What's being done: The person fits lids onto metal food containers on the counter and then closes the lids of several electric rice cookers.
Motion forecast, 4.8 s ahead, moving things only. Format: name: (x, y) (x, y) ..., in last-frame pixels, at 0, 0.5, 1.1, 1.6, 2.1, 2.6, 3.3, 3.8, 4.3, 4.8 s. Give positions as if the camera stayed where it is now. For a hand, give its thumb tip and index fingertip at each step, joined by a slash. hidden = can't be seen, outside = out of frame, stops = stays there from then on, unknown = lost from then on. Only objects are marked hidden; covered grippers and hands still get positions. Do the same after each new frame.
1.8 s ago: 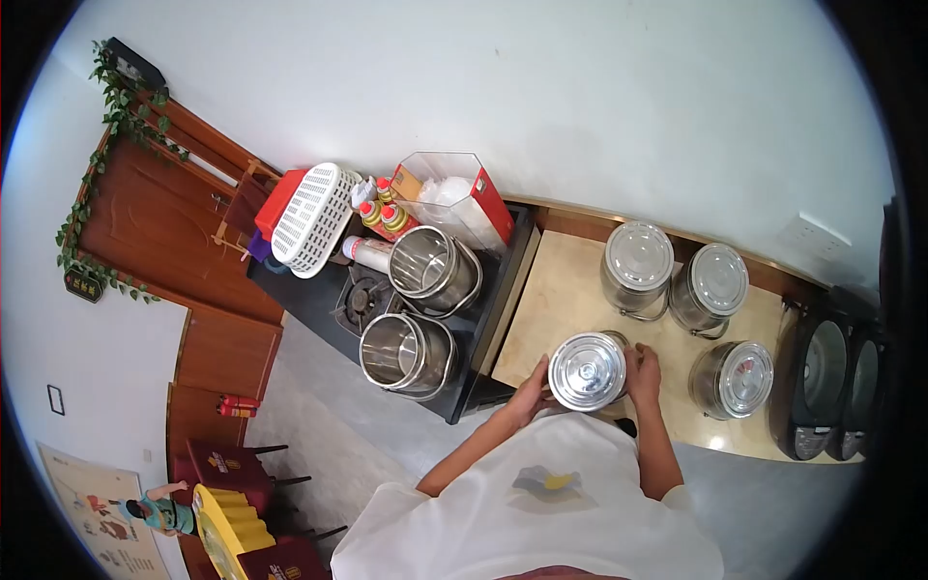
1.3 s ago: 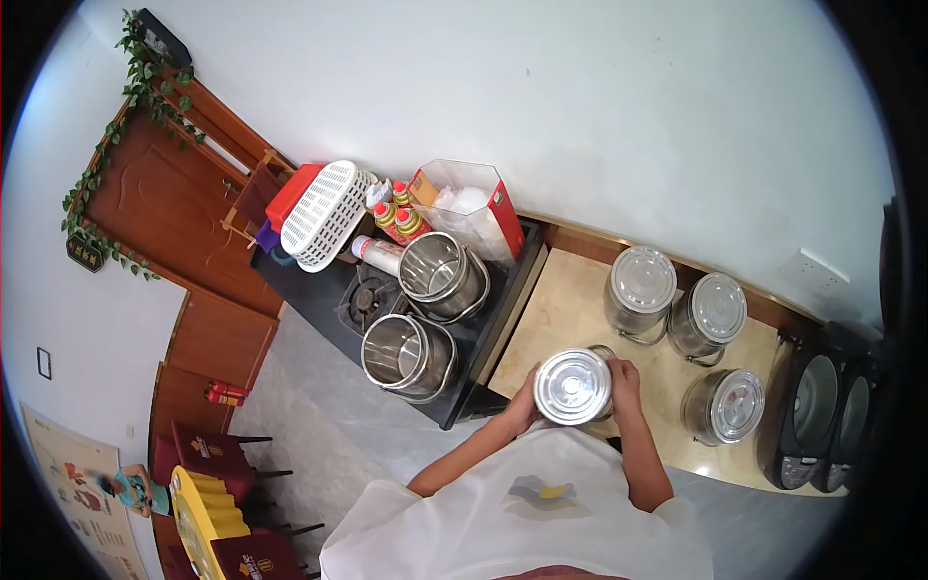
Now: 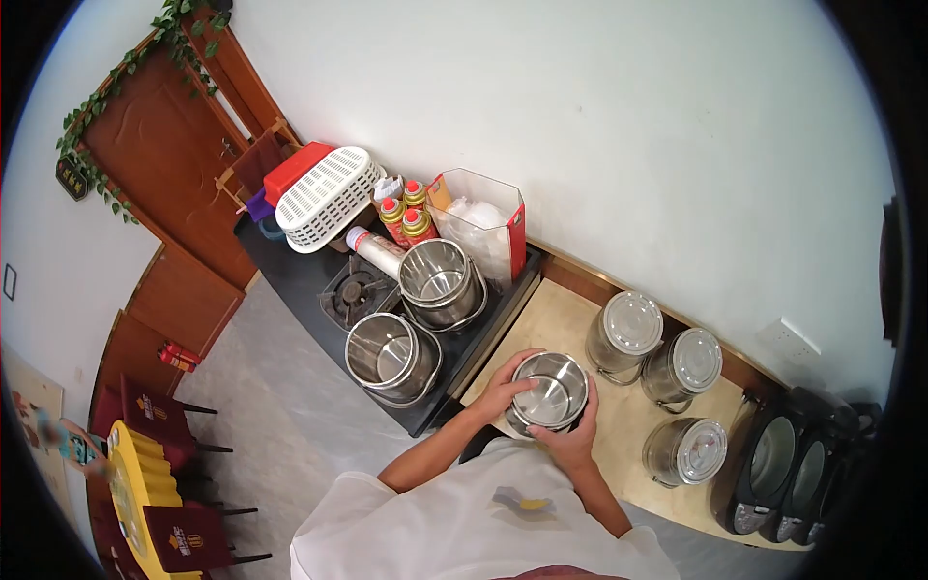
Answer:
steel pail with handle: (547, 394) (542, 395) (540, 381) (546, 348) (550, 316) (558, 304) stops
steel pail with handle: (625, 335) (625, 335) (623, 333) (620, 334) (612, 362) (573, 415) (566, 422) (556, 417) (550, 402) (529, 391)
left hand: (535, 379)/(540, 352) (539, 385)/(545, 357) (568, 399)/(556, 344) unknown
right hand: (528, 428)/(586, 374) (522, 428)/(580, 376) (625, 328)/(643, 309) (611, 309)/(642, 295) (606, 336)/(631, 314) (562, 400)/(586, 374) (601, 393)/(597, 406) (612, 387)/(598, 383) (573, 410)/(594, 365) (513, 429)/(572, 374)

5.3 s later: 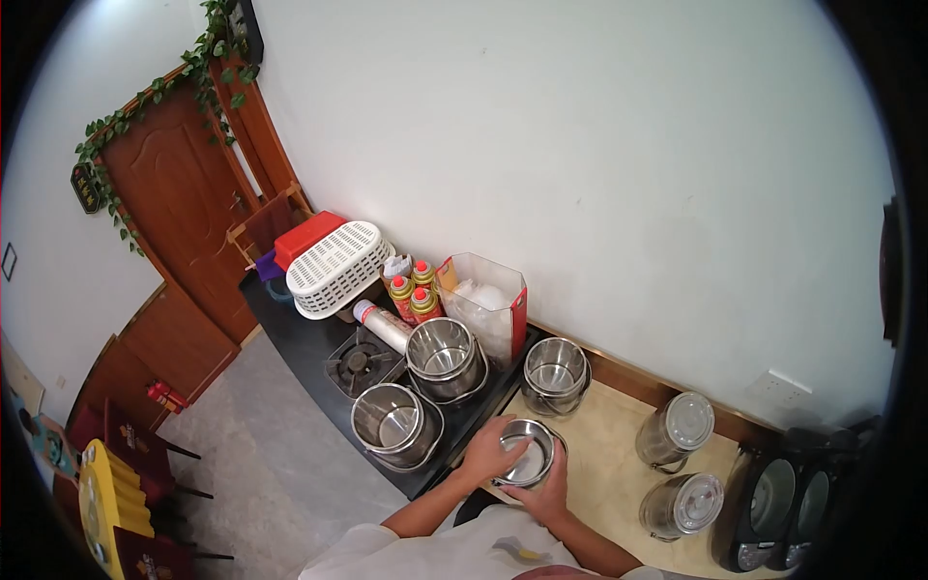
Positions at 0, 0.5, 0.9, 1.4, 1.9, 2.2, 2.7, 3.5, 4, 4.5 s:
steel pail with handle: (523, 455) (521, 442) (518, 430) stops
steel pail with handle: (674, 431) (674, 431) (674, 431) (675, 426) (586, 466) (574, 476) (567, 491) (595, 471) (601, 469) (603, 468)
left hand: (529, 443)/(514, 416) (549, 451)/(530, 403) (548, 436)/(535, 390) (547, 435)/(532, 389) (548, 437)/(532, 390) (548, 437)/(530, 391) (545, 472)/(546, 457) (561, 434)/(587, 441) (577, 441)/(588, 434) (587, 445)/(591, 430)
right hand: (502, 490)/(556, 440) (510, 474)/(556, 438) (549, 457)/(577, 432) (677, 404)/(708, 400) (586, 448)/(616, 442) (575, 457)/(604, 450) (597, 465)/(599, 478) (634, 476)/(641, 457) (576, 504)/(639, 459) (580, 502)/(636, 456)

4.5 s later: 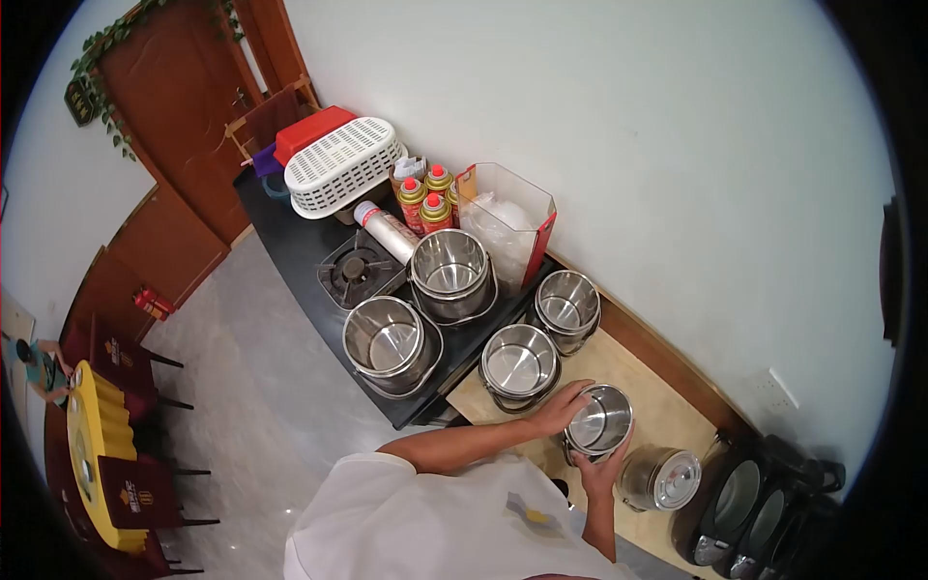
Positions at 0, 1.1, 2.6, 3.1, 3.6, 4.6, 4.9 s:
steel pail with handle: (596, 423) (618, 365) (618, 356) stops
steel pail with handle: (660, 478) (660, 478) (642, 477) (583, 475) (593, 460) (596, 467) (586, 468)
left hand: (586, 397)/(592, 380) (642, 365)/(636, 331) (536, 515)/(539, 496) (555, 508)/(540, 470) (577, 470)/(556, 438) (584, 456)/(590, 429) (583, 464)/(583, 426)
right hand: (569, 456)/(630, 419) (644, 368)/(654, 349) (659, 447)/(690, 446) (591, 439)/(633, 431) (610, 454)/(606, 450) (602, 488)/(637, 464) (563, 495)/(630, 461)

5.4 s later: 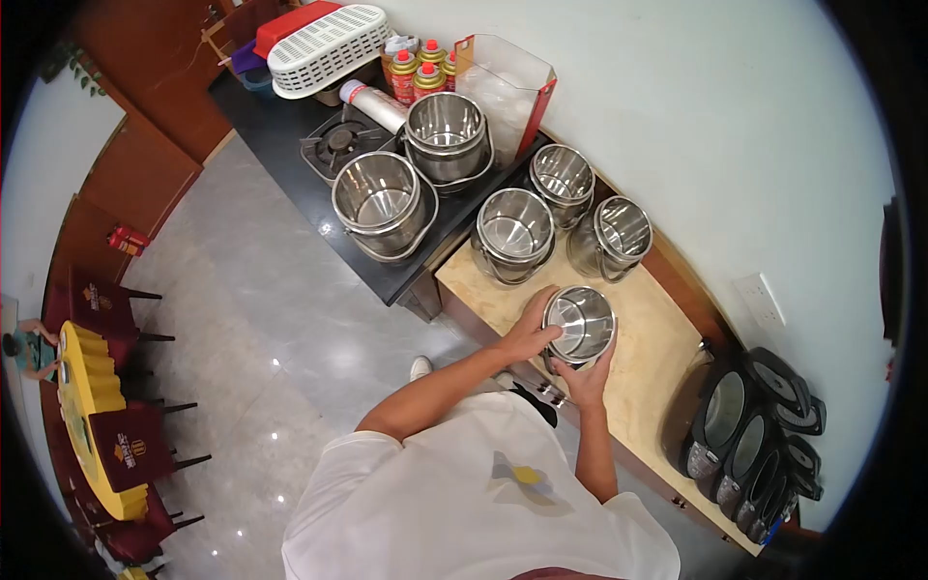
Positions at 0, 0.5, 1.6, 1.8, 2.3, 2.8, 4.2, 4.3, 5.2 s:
steel pail with handle: (576, 329) (572, 304) (569, 291) (568, 291) (578, 291) stops
left hand: (554, 329)/(554, 287) (553, 301)/(546, 270) (545, 258)/(539, 215) (544, 256)/(539, 214) (544, 257)/(541, 218) (544, 255)/(537, 220) (545, 257)/(539, 226) stops
right hand: (552, 361)/(615, 318) (569, 305)/(589, 280) (553, 286)/(589, 239) (553, 286)/(589, 239) (549, 282)/(589, 241) (553, 280)/(585, 239) (550, 280)/(588, 246) (550, 280)/(588, 246) (555, 271)/(590, 244)

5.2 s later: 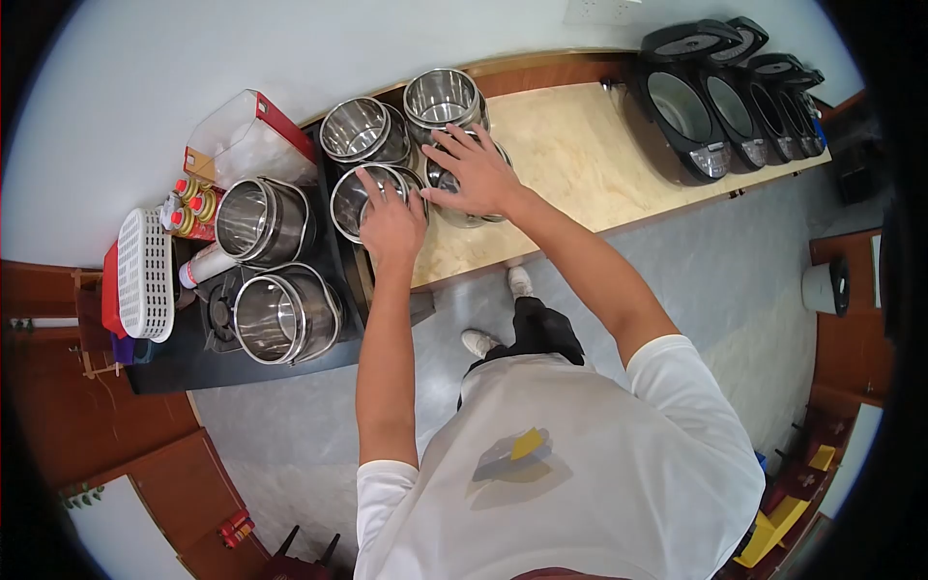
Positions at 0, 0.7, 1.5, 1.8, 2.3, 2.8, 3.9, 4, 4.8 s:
steel pail with handle: (445, 107) (440, 109) (440, 108) (440, 109) (442, 114) (442, 113) (446, 111) (448, 112) (530, 92)
steel pail with handle: (467, 178) (467, 178) (467, 178) (467, 178) (467, 178) (467, 178) (467, 178) (467, 178) (497, 149)
left hand: (413, 195)/(384, 184) (410, 191)/(393, 191) (407, 189)/(405, 214) stops
right hand: (430, 195)/(427, 144) (451, 152)/(444, 129) (449, 156)/(444, 132) (449, 156)/(444, 131) (452, 158)/(446, 133) (454, 158)/(449, 134) (453, 159)/(452, 136) (455, 160)/(454, 135) (504, 132)/(519, 111)

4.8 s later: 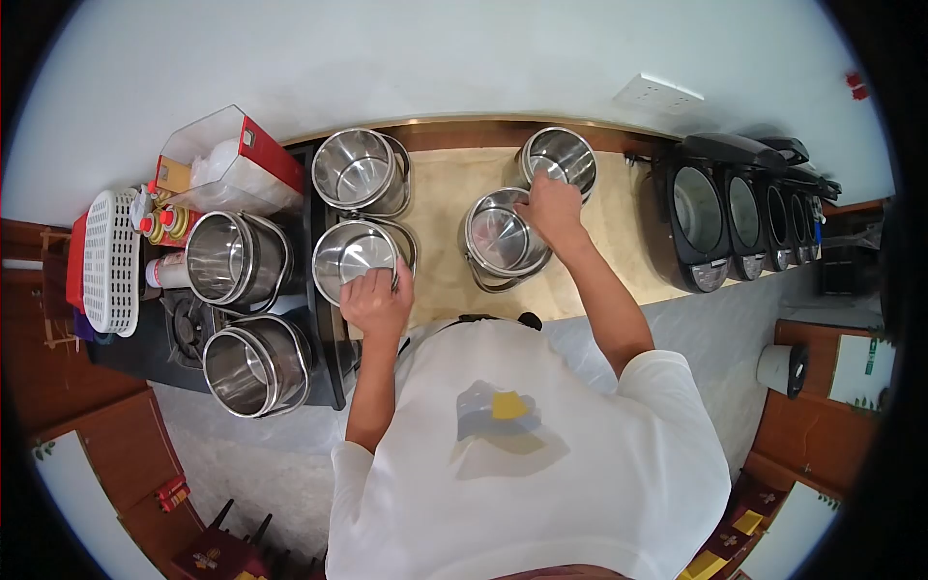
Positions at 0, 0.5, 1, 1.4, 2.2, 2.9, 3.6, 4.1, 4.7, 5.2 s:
steel pail with handle: (362, 261) (362, 261) (362, 261) (362, 261) (362, 261) (362, 261) (362, 263) (365, 263) (470, 259) (508, 222)
steel pail with handle: (555, 165) (550, 185) (586, 178) (618, 168) stops
steel pail with handle: (506, 236) (490, 250) (489, 250) (488, 247) (485, 247) (604, 262) (629, 250) stops
left hand: (396, 261)/(389, 283) (458, 277)/(452, 260) (502, 291)/(495, 282) (502, 288)/(494, 281) (501, 290)/(494, 280) (407, 260)/(398, 247) (404, 253)/(378, 230) (406, 253)/(392, 263) (498, 298)/(489, 291) (525, 257)/(532, 246)
right hand: (517, 207)/(538, 187) (522, 200)/(539, 200) (558, 188)/(577, 205) (601, 159)/(618, 179) (510, 243)/(518, 209) (632, 259)/(633, 240) (663, 237)/(664, 239) (676, 220)/(682, 213) (491, 262)/(492, 238) (532, 222)/(515, 215)

